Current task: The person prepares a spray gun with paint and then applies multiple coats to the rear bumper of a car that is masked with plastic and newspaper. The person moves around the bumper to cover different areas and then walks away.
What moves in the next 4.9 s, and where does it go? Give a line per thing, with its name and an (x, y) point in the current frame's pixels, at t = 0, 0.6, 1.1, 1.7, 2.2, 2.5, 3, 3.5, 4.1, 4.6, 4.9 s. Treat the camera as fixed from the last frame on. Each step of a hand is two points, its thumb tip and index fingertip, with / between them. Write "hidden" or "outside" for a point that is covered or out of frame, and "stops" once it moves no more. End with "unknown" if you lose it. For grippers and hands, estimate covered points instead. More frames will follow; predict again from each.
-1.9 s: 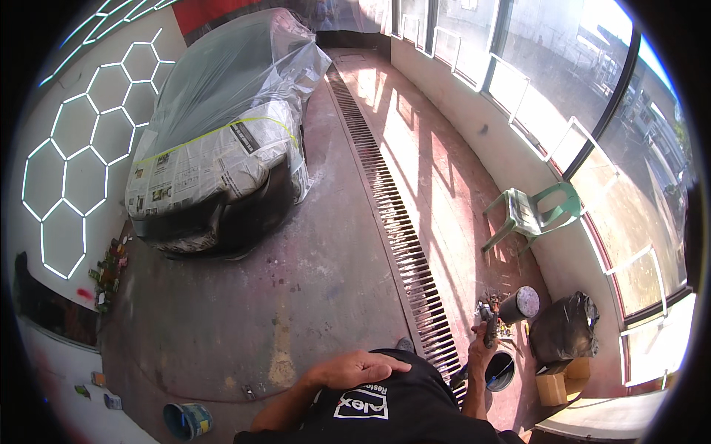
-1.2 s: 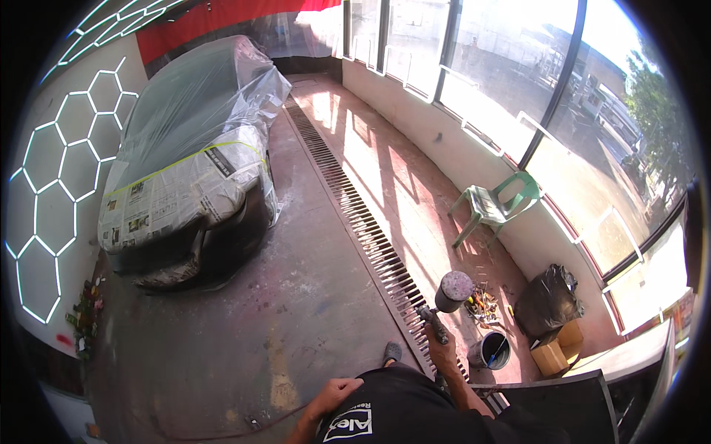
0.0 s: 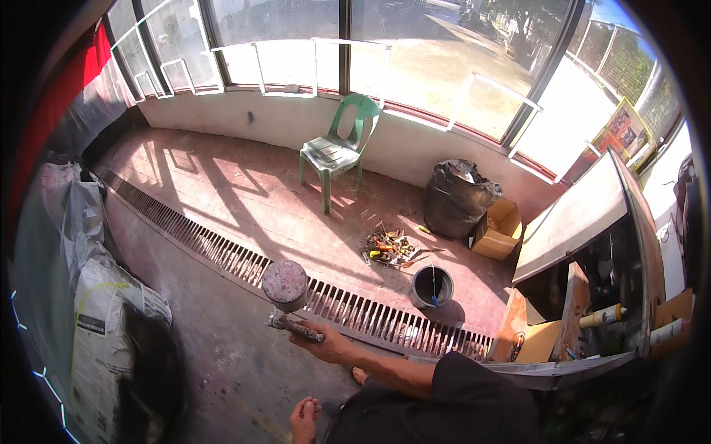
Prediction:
paint spray gun with grey cup: (290, 310) (247, 288) (211, 340) (164, 393) (149, 434) (146, 443) (128, 422) (131, 404) (146, 400) stops
red air hose: hidden (329, 369) outside outside outside outside outside outside outside outside outside
left hand: (306, 401)/(310, 398) (301, 359)/(304, 354) (267, 384)/(267, 374) (230, 411)/(233, 402) (206, 443)/(204, 434) outside (173, 438)/(174, 432) (170, 425)/(172, 420) outside outside outside
right hand: (289, 339)/(285, 328) (245, 318)/(246, 317) (216, 363)/(227, 371) (175, 410)/(188, 411) outside outside (135, 437)/(144, 437) (137, 418)/(145, 419) (149, 414)/(155, 411) stops

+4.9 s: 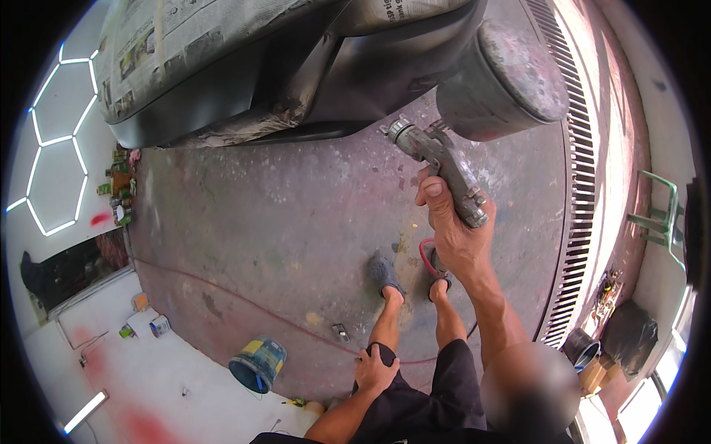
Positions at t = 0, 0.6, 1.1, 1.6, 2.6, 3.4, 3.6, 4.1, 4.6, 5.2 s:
paint spray gun with grey cup: (458, 138) (432, 146) (457, 145) (391, 186) (445, 219) (470, 181) (455, 183) (369, 210) (380, 207) (560, 118)
red air hose: (283, 320) (256, 330) (255, 332) (239, 327) (227, 340) (201, 312) (198, 301) (191, 290) (189, 290) (206, 302)
left hand: (397, 361)/(374, 345) (398, 360)/(376, 345) (398, 358)/(378, 347) (397, 358)/(378, 346) (385, 352)/(385, 347) (359, 377)/(328, 342) (347, 371)/(315, 332) (332, 350)/(301, 314) (336, 351)/(305, 317) (342, 353)/(311, 321)
right hand: (421, 182)/(420, 180) (383, 223)/(396, 193) (395, 202)/(411, 182) (347, 248)/(361, 222) (383, 273)/(395, 258) (405, 232)/(416, 218) (386, 229)/(399, 216) (306, 260)/(338, 237) (317, 264)/(351, 236) (478, 145)/(478, 144)

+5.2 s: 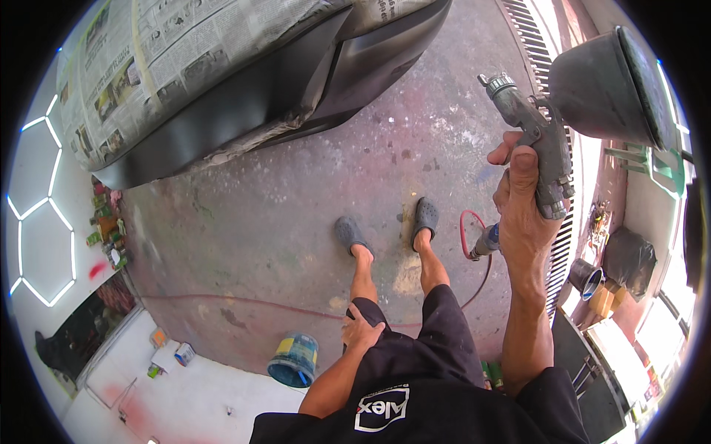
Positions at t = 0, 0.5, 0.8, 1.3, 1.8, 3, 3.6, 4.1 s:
paint spray gun with grey cup: (555, 128) (433, 215) (457, 199) (389, 216) (392, 199) (212, 185) (118, 238) (234, 317)
red air hose: (311, 312) (287, 310) (262, 328) (246, 339) (229, 350) (205, 362) (152, 355) (226, 335)
left hand: (382, 326)/(346, 304) (384, 325)/(348, 305) (387, 323)/(350, 305) (377, 328)/(347, 318) (332, 330)/(326, 323) (300, 343)/(300, 335) (250, 341)/(251, 334) (214, 335)/(217, 330)
right hand: (508, 153)/(498, 143) (405, 263)/(418, 236) (404, 246)/(413, 231) (351, 245)/(360, 238) (353, 233)/(369, 227) (203, 212)/(250, 225) (123, 263)/(146, 264) (215, 289)/(244, 294)

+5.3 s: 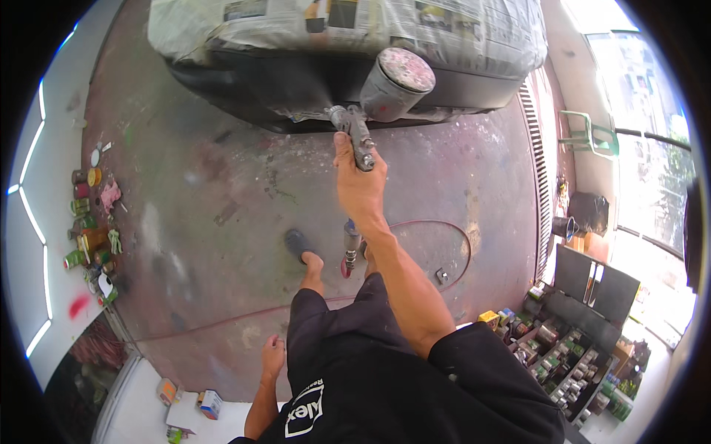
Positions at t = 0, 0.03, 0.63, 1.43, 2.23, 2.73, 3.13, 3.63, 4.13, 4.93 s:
paint spray gun with grey cup: (369, 115) (384, 118) (546, 152) (406, 164) (224, 113) (247, 167) (311, 184) (370, 171) (469, 159) (534, 165)
red air hose: (444, 224) (451, 223) (474, 201) (458, 214) (329, 229) (396, 211) (425, 207) (472, 206) (499, 207) (516, 207)
left hand: (279, 340)/(276, 334) (279, 338)/(276, 332) (315, 317)/(308, 313) (275, 325)/(272, 320) (251, 346)/(251, 341) (249, 347)/(250, 341) (254, 331)/(254, 326) (253, 324)/(246, 322) (293, 312)/(278, 308) (363, 306)/(348, 299)
right hand: (334, 135)/(333, 150) (354, 136)/(351, 151) (534, 148)/(519, 162) (371, 177)/(374, 180) (195, 138)/(206, 139) (240, 189)/(246, 173) (285, 186)/(289, 179) (350, 179)/(356, 174) (459, 159)/(456, 159) (532, 167)/(520, 160)

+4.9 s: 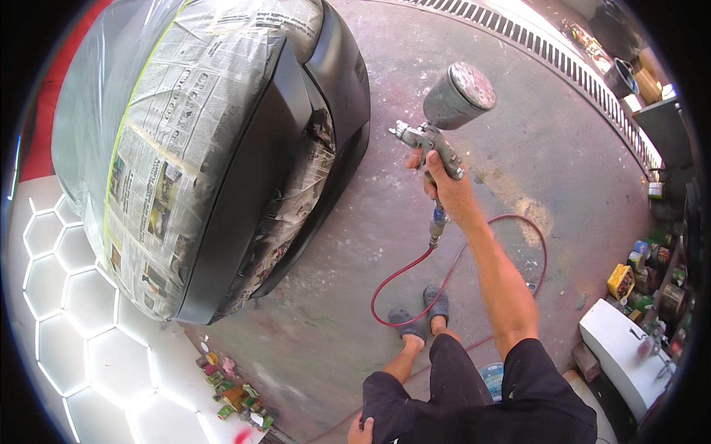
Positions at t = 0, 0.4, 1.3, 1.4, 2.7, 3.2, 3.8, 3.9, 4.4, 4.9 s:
paint spray gun with grey cup: (442, 131) (443, 96) (379, 62) (380, 50) (381, 21) (387, 239) (267, 385) (259, 387) (239, 366) (212, 359)
red air hose: (467, 242) (498, 232) (492, 120) (491, 111) (410, 184) (350, 349) outside (318, 418) (273, 403) (248, 402)
left hand: (372, 418)/(365, 411) (478, 350)/(472, 325) (556, 238)/(555, 225) (556, 235)/(556, 223) (555, 228)/(552, 220) (438, 291)/(368, 287) (270, 394)/(279, 388) (264, 397)/(276, 391) (239, 375)/(253, 370) (217, 368)/(223, 367)
right hand: (433, 147)/(417, 151) (438, 114)/(424, 124) (397, 71)/(389, 88) (393, 57)/(384, 74) (369, 60)/(380, 71) (378, 305)/(371, 262) (406, 391)/(407, 357) (397, 399)/(398, 364) (358, 397)/(355, 364) (333, 410)/(340, 381)

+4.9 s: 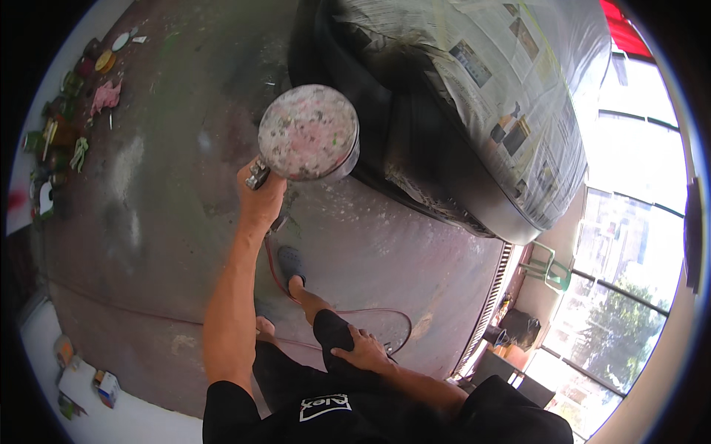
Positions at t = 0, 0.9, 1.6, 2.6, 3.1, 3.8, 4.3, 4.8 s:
paint spray gun with grey cup: (298, 144) (122, 236) (306, 437) outside (482, 398) (516, 381) (495, 409) (464, 415)
red air hose: (372, 310) (430, 386) outside (469, 393) (496, 350) (513, 334) (483, 384) outside
left hand: (286, 164)/(286, 173) (137, 275)/(141, 246) outside/(207, 384) outside (488, 413)/(491, 412) (517, 384)/(529, 382) (444, 413)/(451, 405) (362, 425)/(379, 399)
right hand: (333, 352)/(352, 325) (179, 360)/(216, 327) outside/(258, 434) (402, 431)/(408, 427) (464, 397)/(465, 392) (502, 378)/(495, 373) (490, 404)/(485, 395) (457, 437)/(455, 415)

